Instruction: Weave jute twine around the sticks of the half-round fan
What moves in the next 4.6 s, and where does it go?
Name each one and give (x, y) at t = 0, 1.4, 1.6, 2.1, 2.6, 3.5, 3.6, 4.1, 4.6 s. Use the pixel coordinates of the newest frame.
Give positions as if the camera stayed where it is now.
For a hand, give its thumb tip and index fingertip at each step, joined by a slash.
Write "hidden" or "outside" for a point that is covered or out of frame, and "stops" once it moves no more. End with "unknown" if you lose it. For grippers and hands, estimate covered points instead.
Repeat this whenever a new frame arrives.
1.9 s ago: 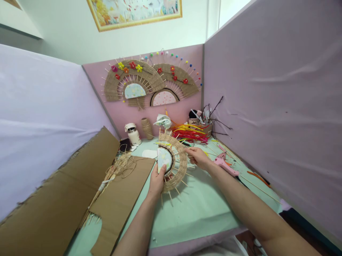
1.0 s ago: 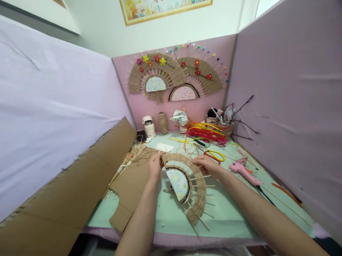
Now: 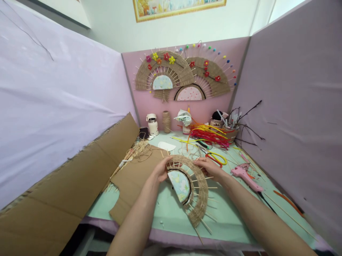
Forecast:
half-round woven fan with bare stick tips: (188, 182) (184, 177) (184, 178) (184, 178) (183, 175) (179, 164) (179, 163) (179, 161) (187, 146)
loose strand of jute twine: (192, 156) (199, 154) (199, 154) (200, 154) (199, 157) (199, 152) (199, 152) (198, 157) (207, 152)
left hand: (174, 158)/(177, 159) (173, 158)/(172, 149) (173, 158)/(172, 150) (174, 159)/(173, 150) (171, 157)/(171, 150) (166, 153)/(165, 147) (165, 153)/(164, 147) (165, 152)/(163, 145) (168, 154)/(170, 158)
right hand: (192, 162)/(199, 165) (204, 150)/(203, 152) (204, 149)/(203, 152) (205, 148)/(204, 152) (201, 154)/(201, 158) (202, 151)/(202, 152) (203, 150)/(202, 152) (196, 155)/(201, 161) (206, 146)/(209, 153)

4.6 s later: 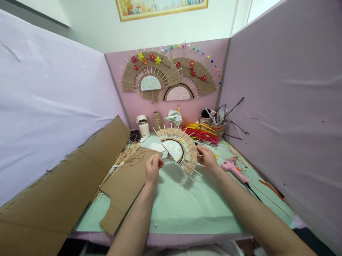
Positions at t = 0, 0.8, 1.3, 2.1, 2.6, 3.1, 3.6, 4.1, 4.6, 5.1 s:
half-round woven fan with bare stick tips: (178, 146) (157, 150) (153, 150) (151, 151) (143, 152) (144, 152) (146, 151) (145, 151) (142, 153) (145, 151)
loose strand of jute twine: (197, 150) (185, 155) (181, 158) (181, 160) (179, 161) (178, 163) (180, 162) (181, 161) (179, 165) (182, 159)
left hand: (160, 155)/(161, 160) (161, 155)/(168, 151) (158, 154)/(163, 149) (158, 154)/(164, 151) (151, 154)/(152, 148) (152, 154)/(154, 149) (162, 154)/(166, 149) (164, 155)/(170, 151) (161, 154)/(166, 150) (166, 155)/(171, 153)
right hand: (196, 145)/(199, 151) (191, 151)/(186, 157) (187, 158)/(180, 160) (185, 161)/(178, 162) (181, 164)/(179, 165) (177, 166)/(175, 171) (181, 162)/(179, 168) (180, 162)/(178, 168) (176, 171)/(174, 176) (183, 159)/(182, 162)

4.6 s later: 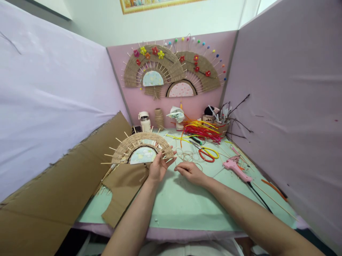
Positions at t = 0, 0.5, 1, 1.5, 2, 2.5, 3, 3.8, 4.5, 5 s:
half-round woven fan with bare stick tips: (143, 149) (146, 147) (152, 147) (153, 147) (156, 147) (156, 147) (160, 147) (165, 148) (169, 151) (169, 149)
loose strand of jute twine: (180, 162) (183, 156) (183, 157) (183, 157) (185, 156) (185, 157) (189, 155) (188, 157) (192, 155) (191, 157)
left hand: (162, 150)/(168, 147) (167, 152)/(172, 150) (170, 156)/(176, 154) (171, 156)/(176, 155) (173, 159)/(180, 157) (172, 161)/(178, 159) (173, 163)/(180, 161) (171, 166)/(178, 157) (170, 169)/(179, 162) (171, 171)/(181, 156)
right hand: (177, 168)/(175, 173) (184, 156)/(183, 159) (183, 157)/(182, 162) (183, 158)/(182, 160) (186, 156)/(185, 159) (186, 155)/(188, 160) (190, 151)/(190, 154) (189, 152)/(187, 155) (194, 148)/(193, 150) (189, 151)/(189, 155)

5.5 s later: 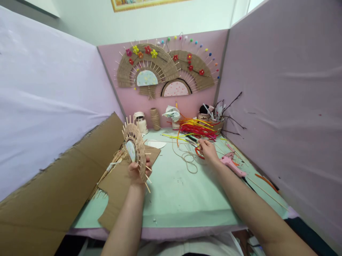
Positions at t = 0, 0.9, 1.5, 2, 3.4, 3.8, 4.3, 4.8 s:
half-round woven fan with bare stick tips: (135, 149) (165, 153) (170, 157) (172, 158) (174, 159) (175, 161) (176, 162) (176, 164)
loose strand of jute twine: (188, 154) (188, 158) (194, 152) (192, 152) (197, 146) (197, 145) (198, 147) (199, 145)
left hand: (139, 165)/(143, 157) (162, 172)/(175, 158) (165, 175)/(178, 163) (167, 178)/(179, 161) (168, 162)/(168, 164) (168, 165)/(169, 166) (168, 166)/(170, 169) (165, 168)/(168, 170)
right hand: (198, 138)/(197, 142) (186, 152)/(185, 157) (197, 142)/(196, 144) (189, 146)/(191, 148) (198, 140)/(199, 142) (198, 141)/(198, 143) (194, 144)/(195, 147) (198, 141)/(198, 144)

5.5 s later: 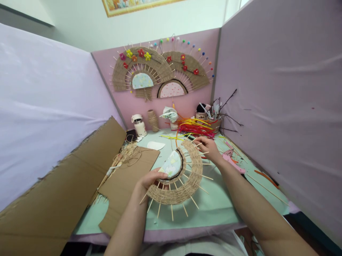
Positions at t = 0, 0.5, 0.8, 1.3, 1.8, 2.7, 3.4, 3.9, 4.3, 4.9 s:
half-round woven fan with bare stick tips: (180, 171) (181, 174) (182, 174) (186, 181) (184, 171) (186, 181) (186, 189) (184, 194) (183, 194) (184, 189)
loose strand of jute twine: (195, 142) (197, 141) (200, 138) (193, 145) (197, 141) (189, 148) (183, 152) (183, 153) (185, 151) (183, 154)
left hand: (168, 176)/(171, 175) (168, 179)/(173, 177) (169, 180)/(172, 179) (172, 185)/(175, 185) (174, 176)/(175, 175) (172, 172)/(168, 183) (180, 152)/(182, 154) (177, 155)/(179, 159) (177, 156)/(179, 158) (173, 153)/(174, 155)
right hand: (195, 142)/(193, 143) (196, 140)/(195, 142) (202, 136)/(200, 137) (197, 141)/(195, 142) (196, 140)/(195, 141) (188, 149)/(193, 152) (182, 153)/(188, 157) (186, 147)/(186, 151) (189, 143)/(187, 147) (182, 154)/(187, 159)

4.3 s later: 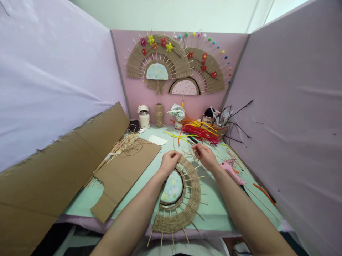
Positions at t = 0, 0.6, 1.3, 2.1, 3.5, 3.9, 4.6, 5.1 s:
half-round woven fan with bare stick tips: (182, 193) (183, 189) (184, 187) (183, 182) (180, 171) (180, 170) (181, 165) (187, 165)
loose strand of jute twine: (190, 151) (188, 153) (188, 153) (191, 150) (197, 147) (196, 148) (194, 149) (199, 148)
left hand: (181, 154)/(182, 157) (178, 150)/(178, 153) (186, 159)/(186, 159) (179, 154)/(180, 148) (169, 147)/(169, 149) (168, 146)/(168, 148) (166, 144)/(168, 145) (179, 159)/(183, 150)
right hand: (197, 144)/(193, 148) (187, 154)/(190, 159) (188, 151)/(189, 157) (195, 147)/(193, 149) (200, 142)/(197, 148) (200, 143)/(196, 150) (193, 147)/(194, 153) (198, 144)/(198, 150)

